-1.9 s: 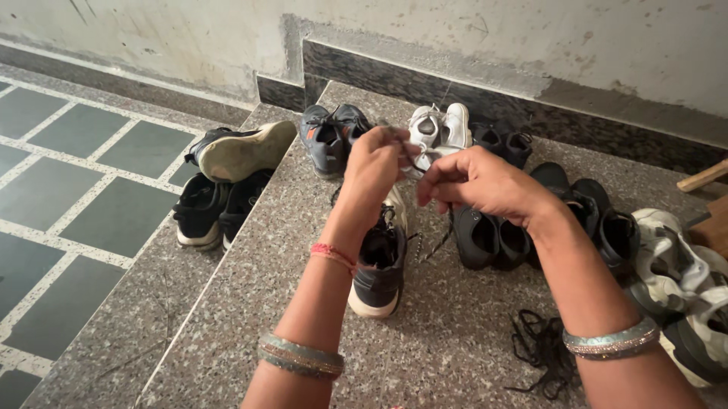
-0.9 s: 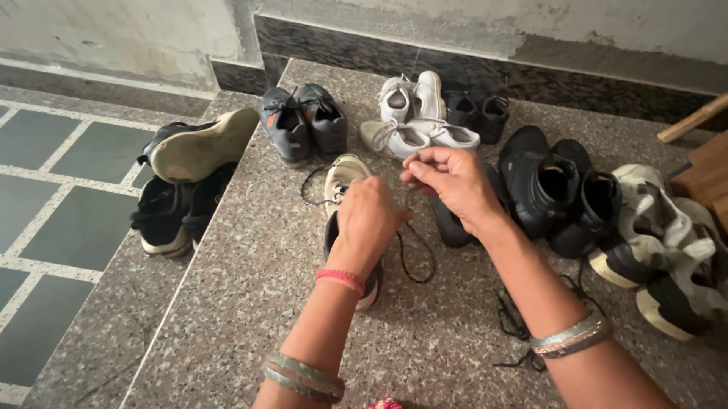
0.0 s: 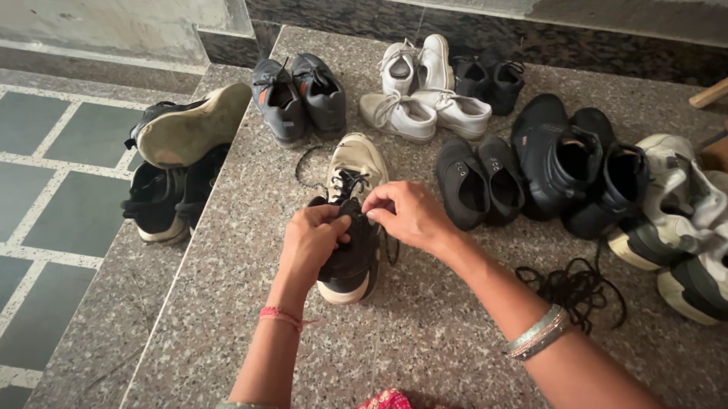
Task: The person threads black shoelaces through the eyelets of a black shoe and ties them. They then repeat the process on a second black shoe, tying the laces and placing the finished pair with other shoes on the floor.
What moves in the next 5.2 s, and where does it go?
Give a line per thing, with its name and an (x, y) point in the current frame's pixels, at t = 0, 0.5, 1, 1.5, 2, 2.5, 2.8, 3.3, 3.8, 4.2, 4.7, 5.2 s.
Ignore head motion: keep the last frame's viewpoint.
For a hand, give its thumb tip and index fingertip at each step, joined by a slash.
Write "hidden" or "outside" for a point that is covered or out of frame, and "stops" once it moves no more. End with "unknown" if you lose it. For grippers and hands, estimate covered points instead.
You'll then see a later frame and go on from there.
black shoelace: (359, 195) (349, 192) (345, 186) (360, 193) (359, 195) (356, 190) (359, 195) (358, 194) (357, 188) (366, 192) (359, 189) (349, 180)
left hand: (346, 218)/(349, 217) (334, 217)/(338, 212) (337, 214)/(340, 214) (359, 220)/(353, 218) (358, 221)/(353, 219) (360, 226)/(357, 221) (360, 225)/(357, 218) (352, 230)/(359, 216) (362, 220)/(361, 214) (365, 222)/(370, 219) (364, 221)/(367, 217) (363, 212)/(366, 211)
right hand: (369, 214)/(368, 208) (356, 209)/(354, 205) (350, 208)/(353, 208) (368, 214)/(371, 213) (377, 217)/(375, 214) (373, 219)/(377, 221) (378, 216)/(385, 217) (377, 216)/(381, 220) (386, 243)/(376, 191) (388, 231)/(392, 215) (387, 217)/(386, 212) (387, 205)/(385, 200)

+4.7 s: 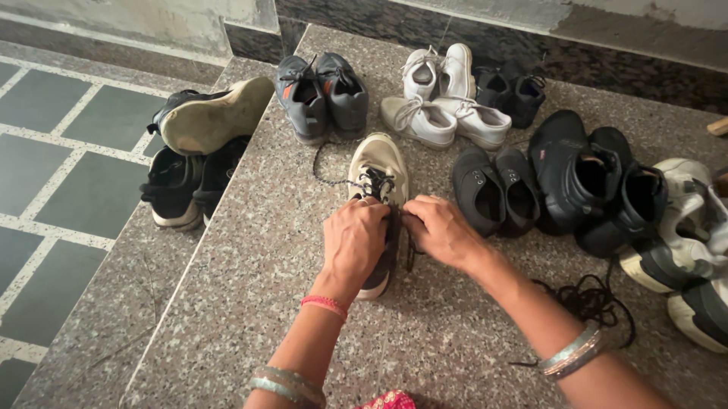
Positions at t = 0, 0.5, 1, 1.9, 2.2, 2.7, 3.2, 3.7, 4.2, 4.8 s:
black and cream sneaker: (374, 215) (372, 208) (360, 209) (356, 210) (350, 210) (352, 210) (343, 213) (339, 208) (335, 201) (337, 199)
black shoelace: (380, 187) (371, 178) (347, 179) (338, 178) (330, 180) (331, 176) (316, 193) (315, 172) (309, 173) (309, 183)
left hand: (383, 219)/(387, 217) (382, 211)/(385, 210) (389, 210)/(386, 207) (382, 207)/(378, 209) (376, 205)/(371, 201) (365, 198)/(358, 197) (254, 189)/(246, 199) (335, 190)/(332, 183) (345, 176)/(342, 185) (255, 210)/(238, 184)
right hand: (406, 218)/(405, 213) (406, 206)/(405, 201) (399, 207)/(400, 202) (393, 196)/(391, 191) (384, 193)/(383, 187) (388, 190)/(391, 188) (380, 184)/(384, 177) (374, 190)/(374, 177) (375, 170)/(383, 165) (381, 164)/(384, 158)

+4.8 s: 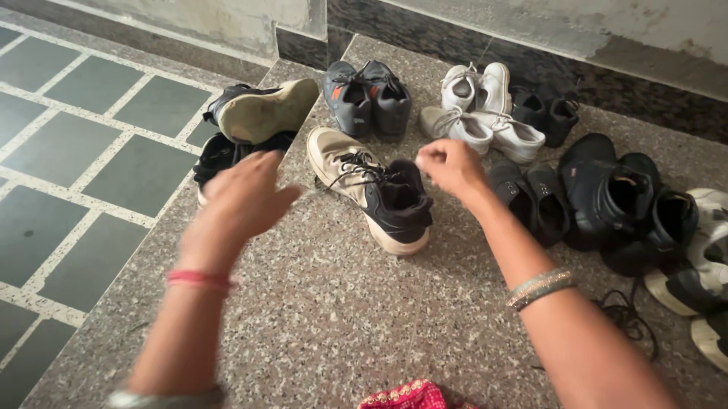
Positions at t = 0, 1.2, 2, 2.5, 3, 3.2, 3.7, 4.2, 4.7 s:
black and cream sneaker: (372, 191) (369, 195) (410, 210) stops
black shoelace: (353, 169) (350, 165) (404, 177) (390, 173) (421, 175) (429, 155) (439, 125) (431, 133) (419, 169)
left hand: (303, 188)/(289, 165) (390, 181)/(388, 186) (400, 127)/(388, 101) (410, 193)/(403, 192) (426, 150)/(419, 159) (452, 97)/(445, 106) (418, 94)/(409, 86) (425, 173)/(411, 175) (416, 165)/(410, 177)
right hand: (417, 160)/(419, 156) (406, 167)/(409, 166) (421, 194)/(423, 177) (423, 185)/(421, 176) (429, 151)/(429, 161) (452, 110)/(444, 120) (461, 67)/(444, 74) (479, 63)/(460, 68) (430, 172)/(419, 154)

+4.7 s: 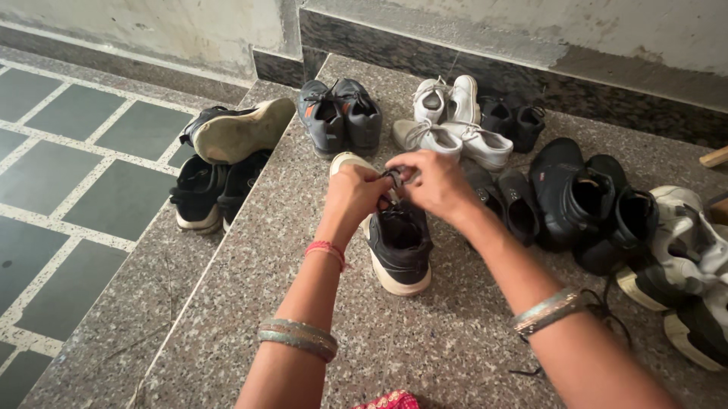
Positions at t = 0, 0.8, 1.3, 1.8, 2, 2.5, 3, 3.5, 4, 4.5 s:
black shoelace: (392, 184) (385, 184) (391, 187) (388, 200) (391, 204) (392, 207) (391, 205) (385, 194) (382, 205) (395, 196)
left hand: (390, 180)/(386, 191) (382, 176)/(379, 180) (384, 174)/(380, 182) (350, 197)/(344, 197) (312, 223)/(311, 227) (368, 214)/(366, 205) (366, 202)/(360, 194) (398, 182)/(390, 192) (382, 181)/(375, 190) (394, 181)/(395, 181)
right hand: (403, 186)/(392, 169) (382, 200)/(386, 188) (420, 173)/(415, 174) (501, 155)/(495, 150) (501, 181)/(498, 172) (434, 203)/(430, 195) (442, 189)/(441, 182) (389, 173)/(380, 163) (392, 213)/(401, 211) (400, 176)/(393, 172)

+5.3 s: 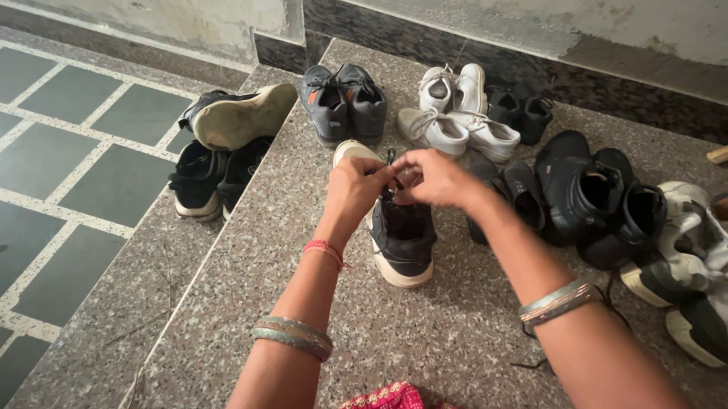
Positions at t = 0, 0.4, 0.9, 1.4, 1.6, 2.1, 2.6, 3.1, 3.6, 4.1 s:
left hand: (390, 169)/(386, 177) (385, 197)/(388, 188) (384, 178)/(392, 182) (345, 192)/(345, 190) (347, 192)/(344, 199) (329, 191)/(329, 196) (323, 190)/(328, 198) (334, 206)/(335, 210) (336, 225)/(340, 228) (362, 191)/(370, 198)
right hand: (398, 193)/(392, 169) (404, 180)/(394, 157) (405, 187)/(404, 177) (441, 187)/(442, 186) (443, 190)/(440, 186) (446, 190)/(443, 187) (451, 208)/(449, 200) (435, 216)/(433, 206) (434, 224)/(434, 213) (432, 225)/(430, 215)

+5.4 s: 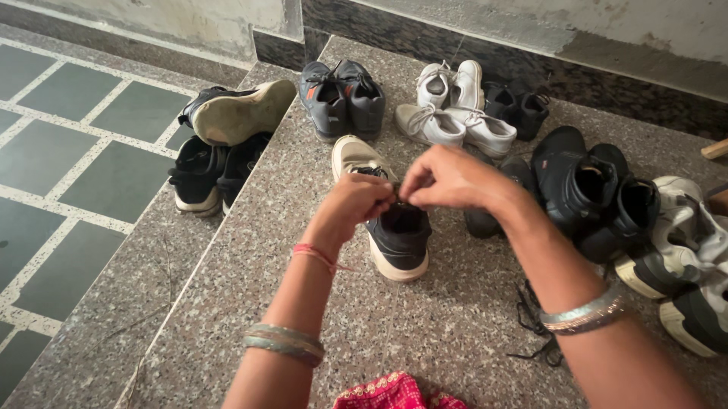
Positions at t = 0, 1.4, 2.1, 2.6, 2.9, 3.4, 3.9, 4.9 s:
black and cream sneaker: (386, 209) (386, 209) (386, 209) (386, 209) (386, 209) (386, 209) (386, 209) (322, 186)
left hand: (388, 189)/(393, 192) (394, 182)/(380, 194) (382, 181)/(388, 190) (366, 193)/(373, 188) (364, 212)/(374, 211) (367, 222)/(375, 224) (380, 206)/(357, 215) (327, 197)/(314, 192)
right hand: (416, 199)/(404, 193) (401, 182)/(393, 178) (404, 181)/(397, 174) (426, 165)/(417, 162) (430, 172)/(425, 167) (429, 171)/(426, 165) (421, 193)/(436, 206) (354, 194)/(364, 192)

